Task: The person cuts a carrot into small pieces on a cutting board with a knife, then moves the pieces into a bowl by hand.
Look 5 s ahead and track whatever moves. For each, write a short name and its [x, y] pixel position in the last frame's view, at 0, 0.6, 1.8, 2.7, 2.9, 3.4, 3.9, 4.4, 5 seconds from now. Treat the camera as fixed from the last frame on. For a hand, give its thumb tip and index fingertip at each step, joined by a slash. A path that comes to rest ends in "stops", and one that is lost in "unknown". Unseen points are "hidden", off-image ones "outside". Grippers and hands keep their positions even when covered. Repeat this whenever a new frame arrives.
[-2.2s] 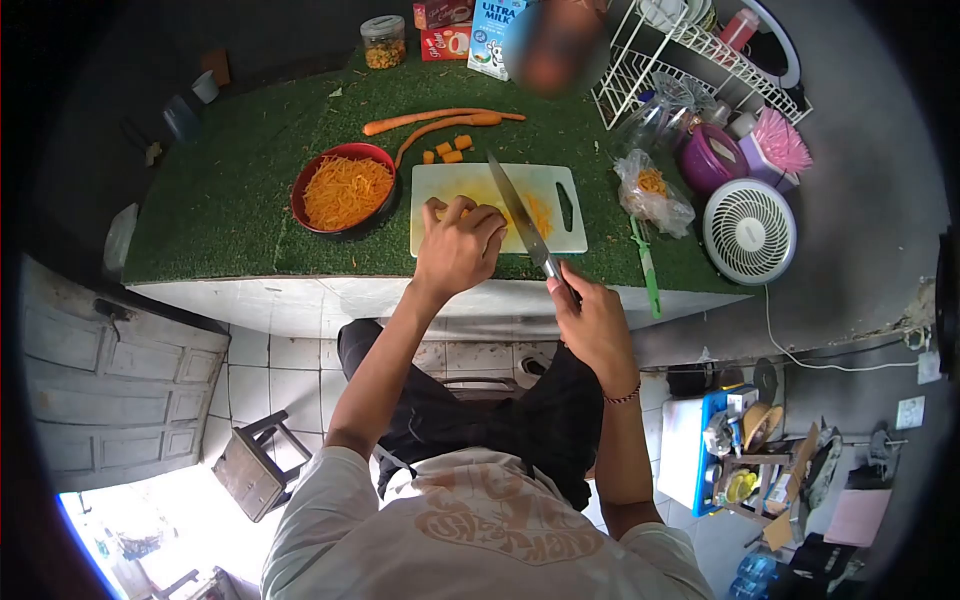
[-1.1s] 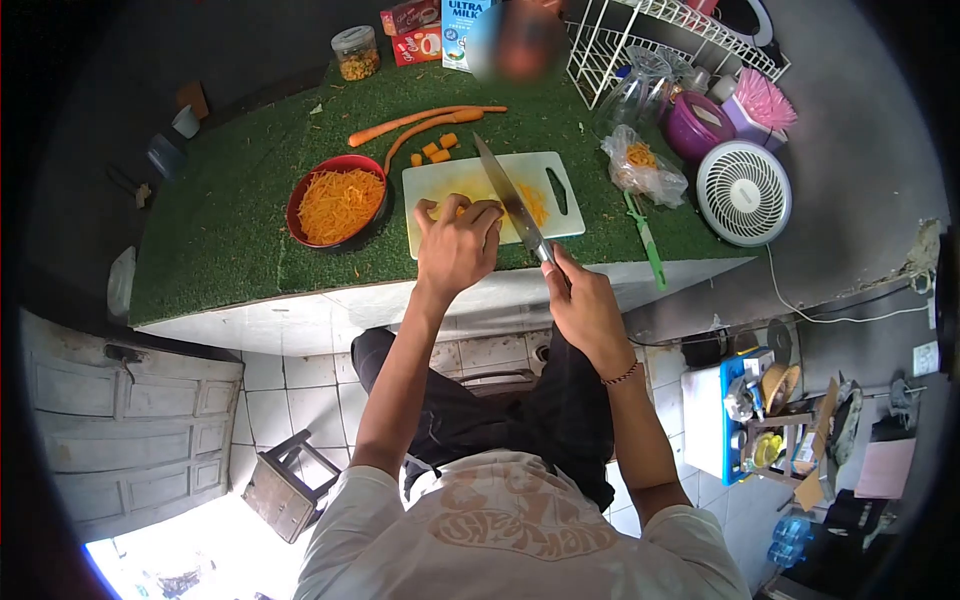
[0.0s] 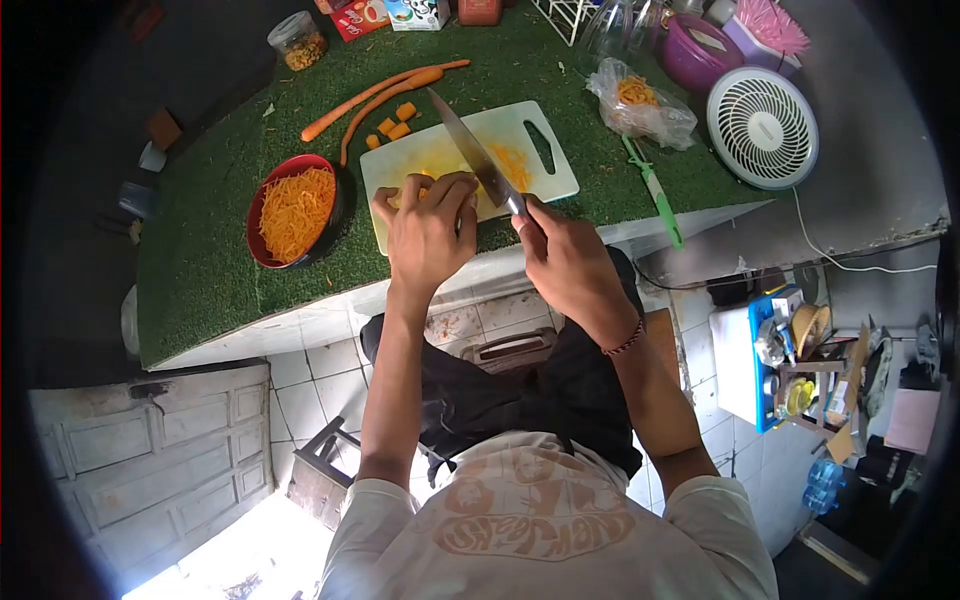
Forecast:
large steel kitchen knife: [487, 171] [478, 179] [468, 155] [470, 164] [472, 153] [483, 171] [500, 165] [499, 165] [496, 189]
left hand: [466, 201]/[470, 186] [463, 205]/[468, 196] [464, 207]/[470, 195] [463, 208]/[467, 201] [466, 206]/[469, 198] [442, 196]/[440, 181] [420, 206]/[415, 201] [433, 198]/[426, 198] [469, 213]/[465, 200]
right hand: [517, 223]/[525, 222] [501, 242]/[520, 214] [492, 207]/[501, 198] [492, 218]/[504, 206] [503, 198]/[511, 196] [510, 222]/[521, 222] [521, 220]/[531, 207] [519, 224]/[532, 209] [517, 248]/[526, 230]

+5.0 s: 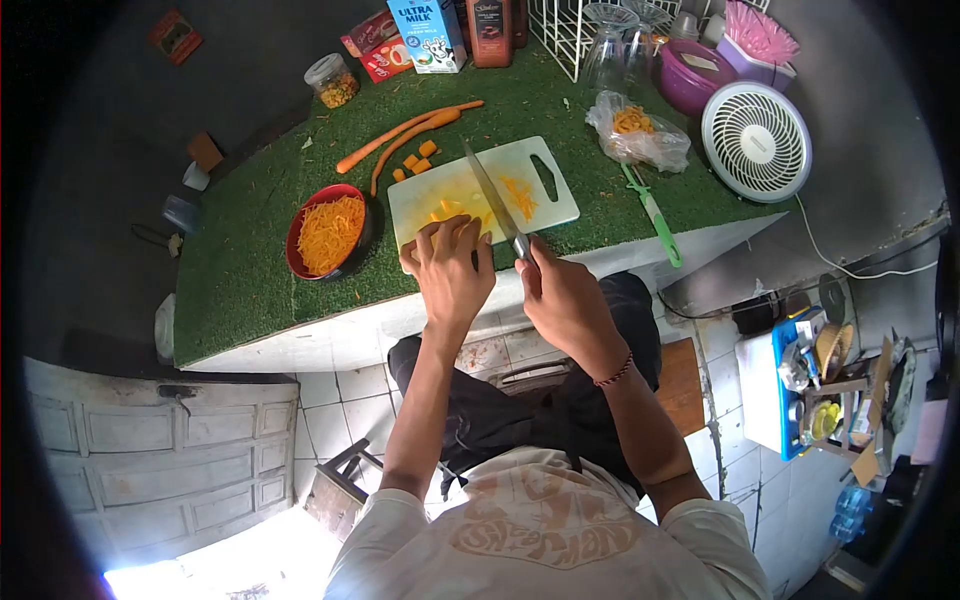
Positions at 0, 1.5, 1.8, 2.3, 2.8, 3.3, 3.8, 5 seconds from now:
large steel kitchen knife: [501, 214] [485, 204] [489, 192] [489, 210] [485, 196] [489, 208] [489, 193] [492, 199]
left hand: [480, 238]/[477, 227] [481, 243]/[484, 229] [481, 241]/[485, 228] [481, 241]/[484, 228] [481, 241]/[483, 227] [480, 241]/[483, 228] [482, 241]/[484, 232] [462, 241]/[455, 228]
right hand: [519, 266]/[529, 252] [510, 252]/[520, 230] [516, 236]/[525, 227] [515, 258]/[525, 238] [513, 232]/[525, 232] [520, 255]/[532, 253] [516, 229]/[526, 231] [518, 236]/[528, 237]

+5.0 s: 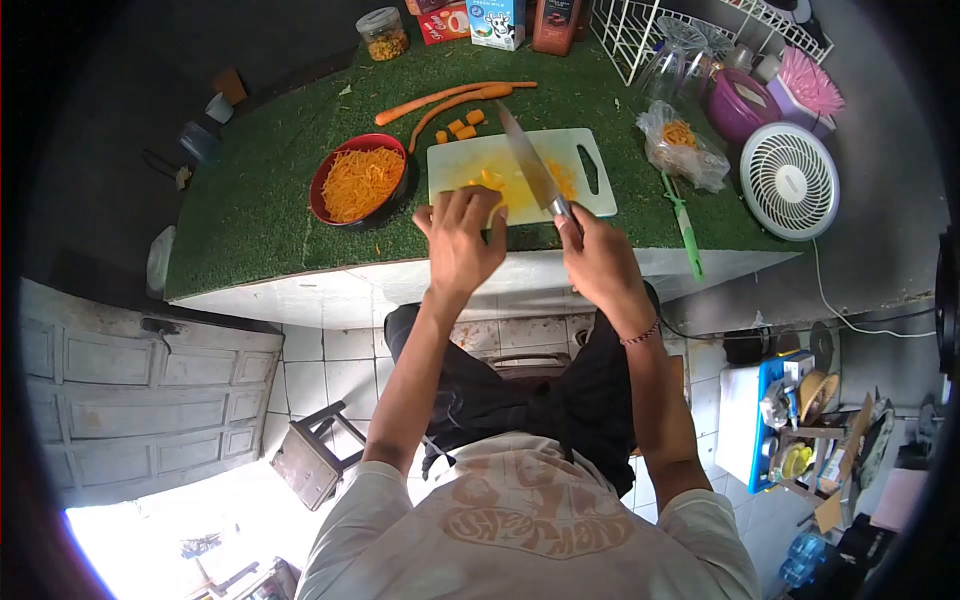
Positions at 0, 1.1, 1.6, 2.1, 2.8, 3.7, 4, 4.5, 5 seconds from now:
thin carrot slices: [487, 186] [518, 194] [520, 195] [492, 186] stops
left hand: [500, 214]/[495, 199] [514, 199]/[515, 193] [514, 197]/[514, 187] [519, 217]/[521, 207] [522, 224]/[522, 217] stops
right hand: [558, 220]/[566, 224] [562, 225]/[570, 228] [566, 230]/[573, 237] [560, 236]/[568, 241] [558, 240]/[565, 234] [558, 222]/[566, 231] [558, 232]/[566, 234] [558, 240]/[567, 241] [556, 242]/[566, 231]

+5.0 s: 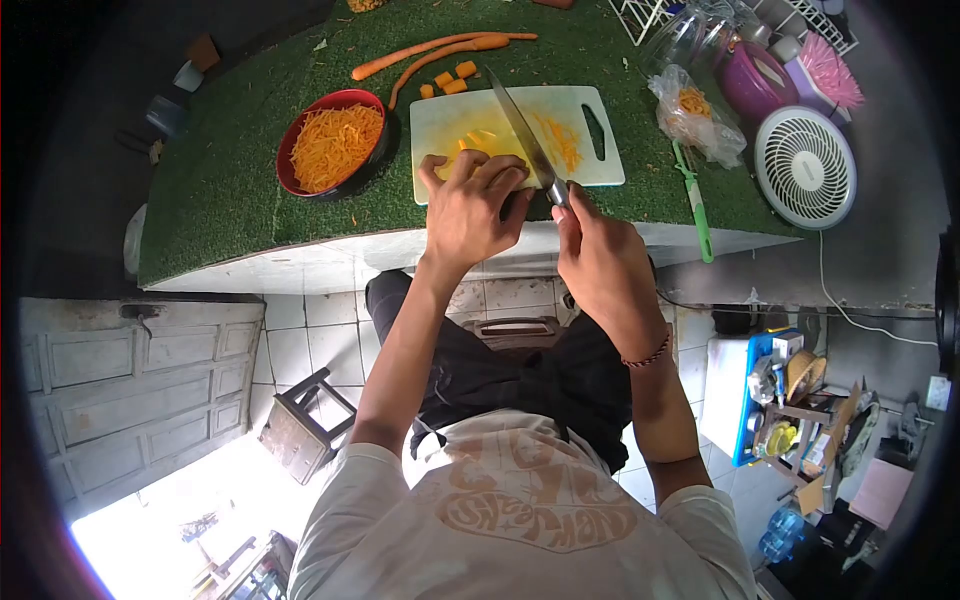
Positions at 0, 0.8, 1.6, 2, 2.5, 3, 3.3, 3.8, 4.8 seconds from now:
large steel kitchen knife: [537, 157] [522, 144] [536, 156] [525, 148] [533, 153] [530, 157] [518, 135] [530, 154] [538, 129]
right hand: [560, 214]/[571, 201] [534, 203]/[552, 186] [559, 210]/[568, 199] [544, 197]/[556, 194] [560, 200]/[566, 187] [557, 211]/[563, 187] [544, 178]/[553, 179] [555, 200]/[562, 183] [554, 163]/[557, 169]

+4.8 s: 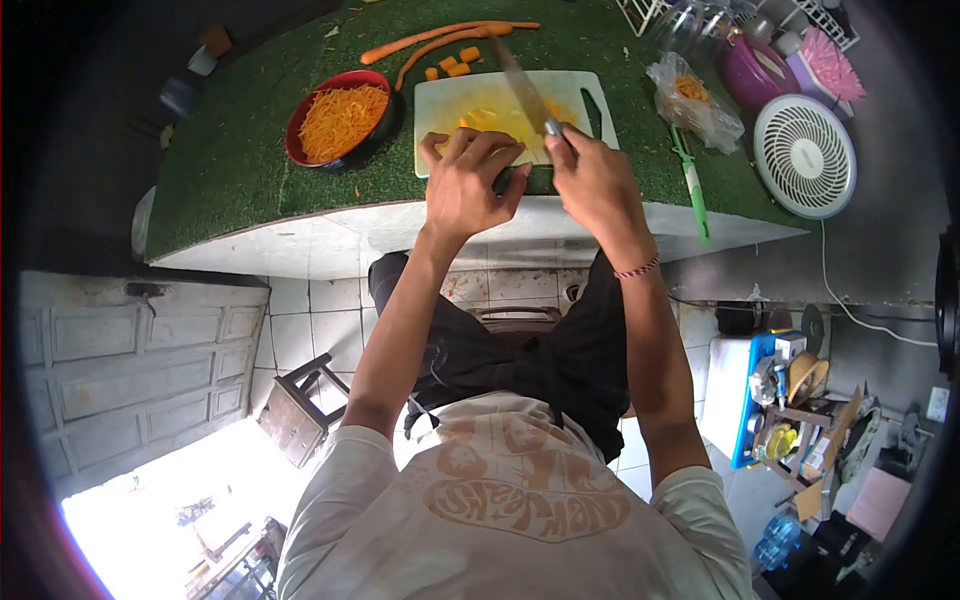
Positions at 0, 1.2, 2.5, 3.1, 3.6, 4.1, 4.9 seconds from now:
large steel kitchen knife: [535, 108] [559, 121] [539, 134] [532, 122] [542, 135] [539, 144] [534, 135]
left hand: [522, 170]/[520, 154] [460, 142]/[452, 138] [504, 158]/[505, 145] [513, 160]/[516, 139] [515, 158]/[517, 143] [512, 169]/[519, 154] [516, 176]/[519, 156]
right hand: [550, 139]/[554, 147] [568, 169]/[576, 170] [548, 190]/[555, 193] [543, 169]/[548, 169] [555, 182]/[560, 184] [551, 197]/[555, 198] [544, 181]/[554, 192]

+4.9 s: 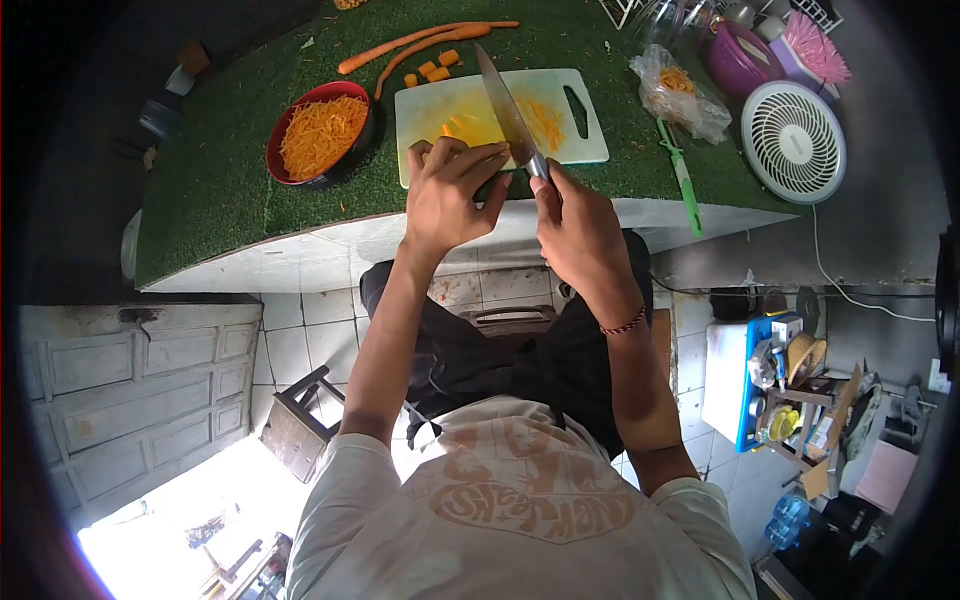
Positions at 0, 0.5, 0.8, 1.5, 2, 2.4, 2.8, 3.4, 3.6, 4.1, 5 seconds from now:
right hand: [532, 185]/[543, 195] [527, 198]/[546, 183] [512, 178]/[533, 172] [546, 187]/[559, 195] [547, 190]/[559, 194] [541, 199]/[556, 186] [539, 208]/[557, 190] [538, 208]/[557, 187] [535, 209]/[558, 185] [524, 213]/[554, 185] [543, 177]/[546, 194]

